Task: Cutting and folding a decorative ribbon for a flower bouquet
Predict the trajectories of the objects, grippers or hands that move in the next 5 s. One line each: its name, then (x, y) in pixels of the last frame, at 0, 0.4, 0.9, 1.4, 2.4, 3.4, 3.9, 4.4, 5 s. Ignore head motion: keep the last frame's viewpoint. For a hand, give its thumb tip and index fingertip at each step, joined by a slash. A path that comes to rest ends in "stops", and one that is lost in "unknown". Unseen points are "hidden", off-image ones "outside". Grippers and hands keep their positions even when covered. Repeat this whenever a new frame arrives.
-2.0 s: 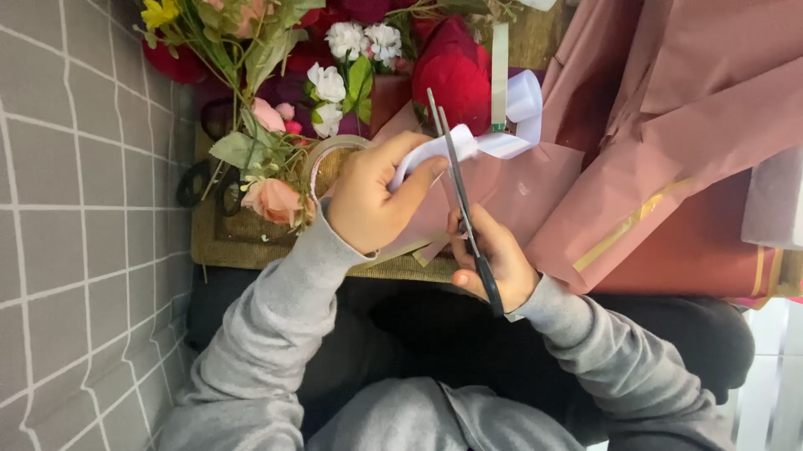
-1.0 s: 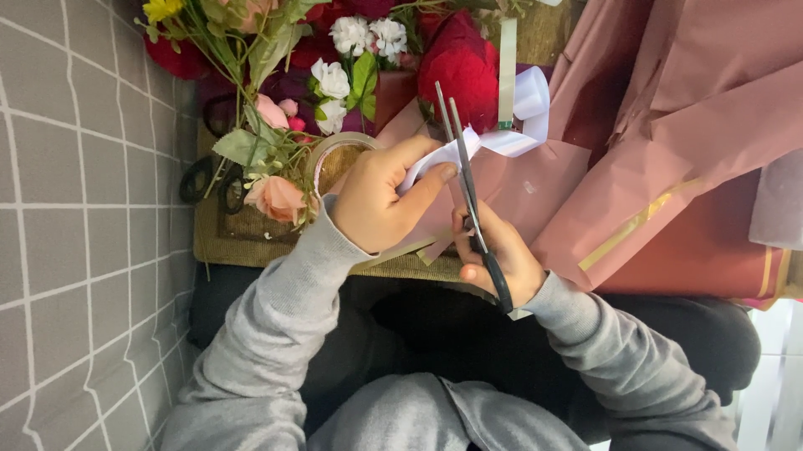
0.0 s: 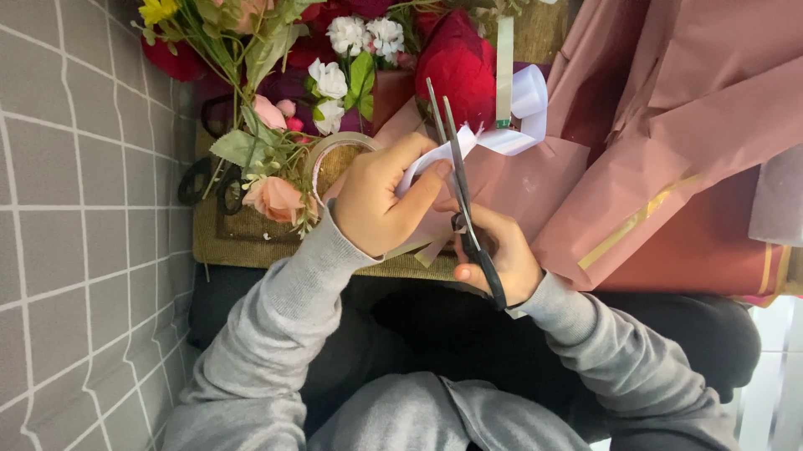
left hand: (445, 163)/(444, 178) (444, 161)/(443, 181) (445, 161)/(445, 183) (442, 163)/(442, 184) (446, 185)/(456, 171) (445, 162)/(447, 187) (456, 177)/(460, 193) (450, 160)/(460, 180) (443, 167)/(448, 188)
right hand: (452, 276)/(438, 214) (451, 275)/(439, 215) (456, 275)/(445, 218) (459, 277)/(450, 230) (464, 280)/(455, 227) (457, 284)/(445, 213) (462, 282)/(449, 205) (466, 282)/(447, 200) (461, 277)/(445, 211)

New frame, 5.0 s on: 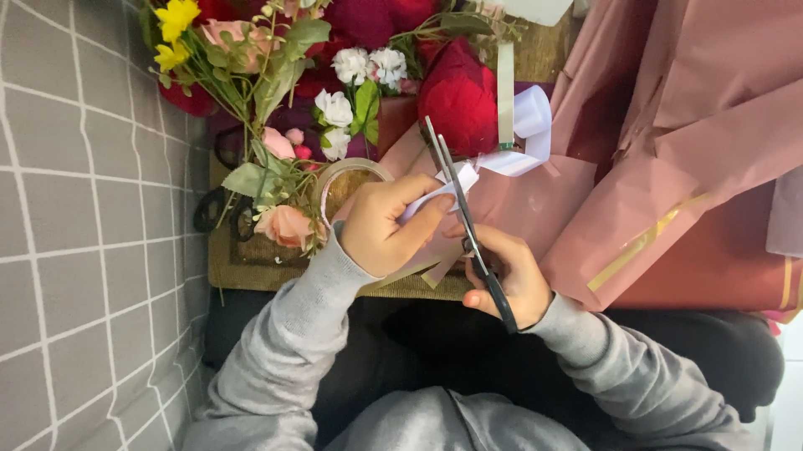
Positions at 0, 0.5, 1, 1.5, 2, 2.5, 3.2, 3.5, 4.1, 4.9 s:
left hand: (442, 197)/(447, 216) (450, 197)/(453, 217) (453, 199)/(456, 226) (451, 197)/(450, 229) (453, 197)/(454, 230) (454, 205)/(451, 215) (453, 199)/(449, 232) (445, 197)/(448, 229) (455, 203)/(458, 219) (449, 201)/(455, 221)
right hand: (463, 302)/(447, 234) (469, 308)/(447, 236) (471, 309)/(448, 237) (465, 302)/(450, 242) (467, 305)/(451, 242) (458, 301)/(447, 241) (460, 289)/(450, 235) (487, 309)/(461, 242) (486, 313)/(460, 239) (481, 303)/(465, 244)

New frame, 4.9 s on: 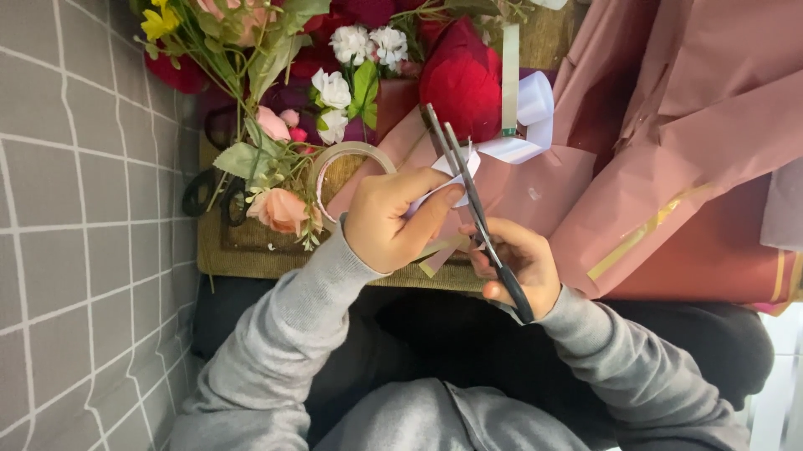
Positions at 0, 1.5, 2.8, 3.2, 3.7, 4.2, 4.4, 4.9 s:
left hand: (453, 189)/(458, 210) (457, 180)/(461, 206) (461, 187)/(466, 205) (458, 178)/(450, 222) (448, 173)/(445, 212) (459, 180)/(448, 220) (459, 180)/(452, 220) (448, 174)/(452, 209)
right hand: (482, 294)/(465, 234) (484, 301)/(449, 211) (481, 287)/(456, 219) (490, 298)/(449, 213) (477, 297)/(452, 227) stops

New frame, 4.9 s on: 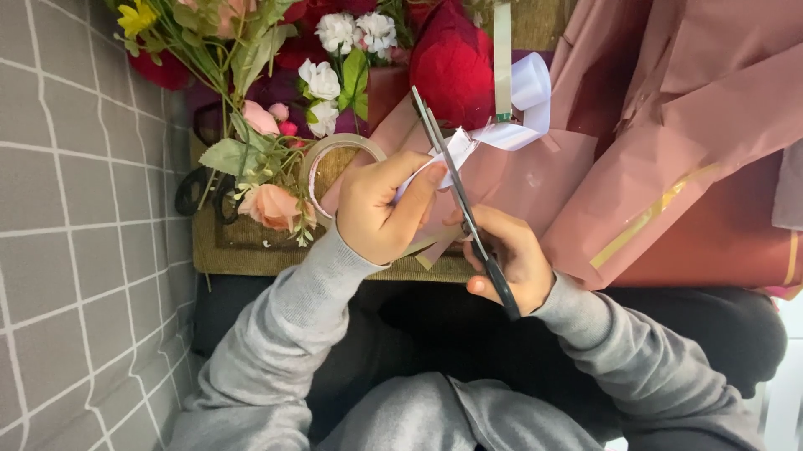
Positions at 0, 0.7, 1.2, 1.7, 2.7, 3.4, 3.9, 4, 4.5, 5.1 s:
left hand: (438, 164)/(443, 200) (434, 169)/(435, 205) (455, 182)/(457, 212) (452, 184)/(452, 216) (455, 189)/(452, 219) (470, 196)/(461, 224) (465, 188)/(465, 196) (459, 184)/(454, 208) (453, 188)/(441, 229) (453, 187)/(459, 187)
right hand: (472, 288)/(450, 224) (482, 290)/(458, 237) (484, 293)/(447, 224) (482, 295)/(455, 240) (486, 293)/(447, 215) (487, 291)/(453, 222) (481, 287)/(455, 220) (481, 284)/(454, 227) (475, 287)/(452, 230) (478, 275)/(467, 233)

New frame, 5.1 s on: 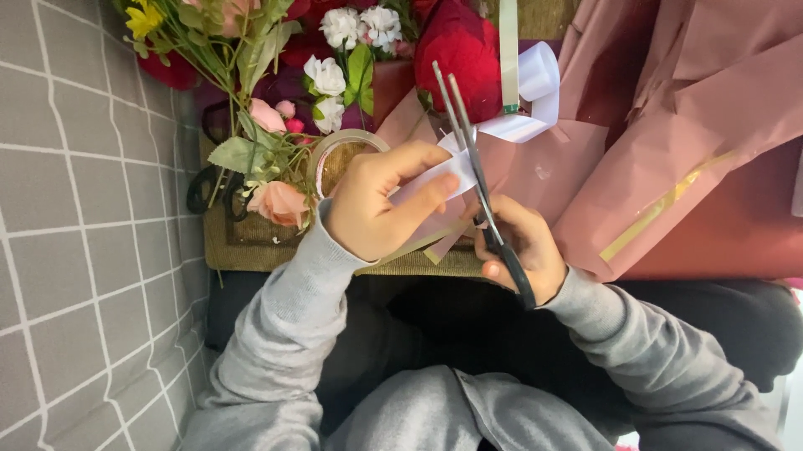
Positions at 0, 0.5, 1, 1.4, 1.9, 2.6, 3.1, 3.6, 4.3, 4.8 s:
left hand: (453, 181)/(459, 182) (449, 177)/(455, 188) (449, 178)/(451, 186) (451, 182)/(452, 187) (452, 179)/(454, 189) (449, 181)/(451, 192) (449, 186)/(451, 196) (449, 181)/(455, 192) (446, 183)/(451, 191) (445, 180)/(447, 193)
right hand: (481, 270)/(470, 228) (488, 289)/(455, 214) (484, 284)/(458, 219) (480, 278)/(458, 221) (489, 288)/(453, 217) (486, 290)/(456, 221) (484, 287)/(457, 226) (488, 286)/(456, 226) (485, 287)/(456, 228) (481, 280)/(455, 224)

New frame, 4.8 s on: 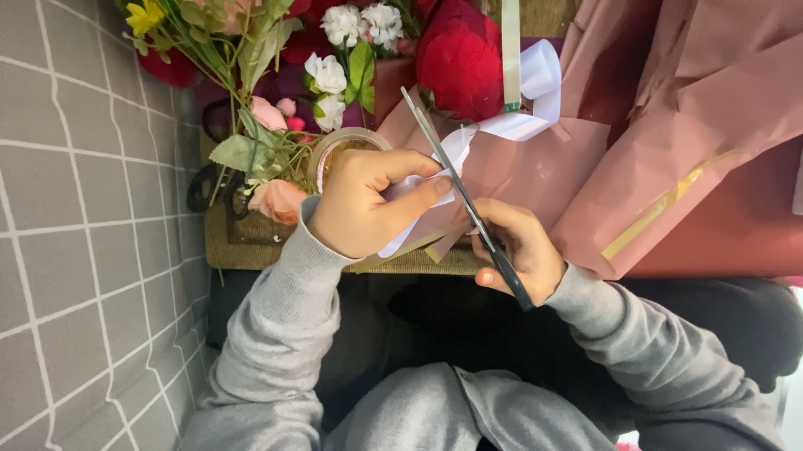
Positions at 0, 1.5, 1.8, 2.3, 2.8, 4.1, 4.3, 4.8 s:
left hand: (442, 178)/(445, 191) (438, 170)/(443, 189) (445, 178)/(449, 196) (449, 173)/(456, 188) (446, 178)/(453, 196) (438, 191)/(448, 208) (438, 192)/(446, 209) (435, 189)/(441, 209)
right hand: (479, 278)/(453, 222) (475, 278)/(449, 212) (472, 277)/(451, 218) (474, 274)/(458, 224) (469, 273)/(453, 223) (473, 287)/(449, 216) (469, 285)/(449, 220) (462, 266)/(452, 225)

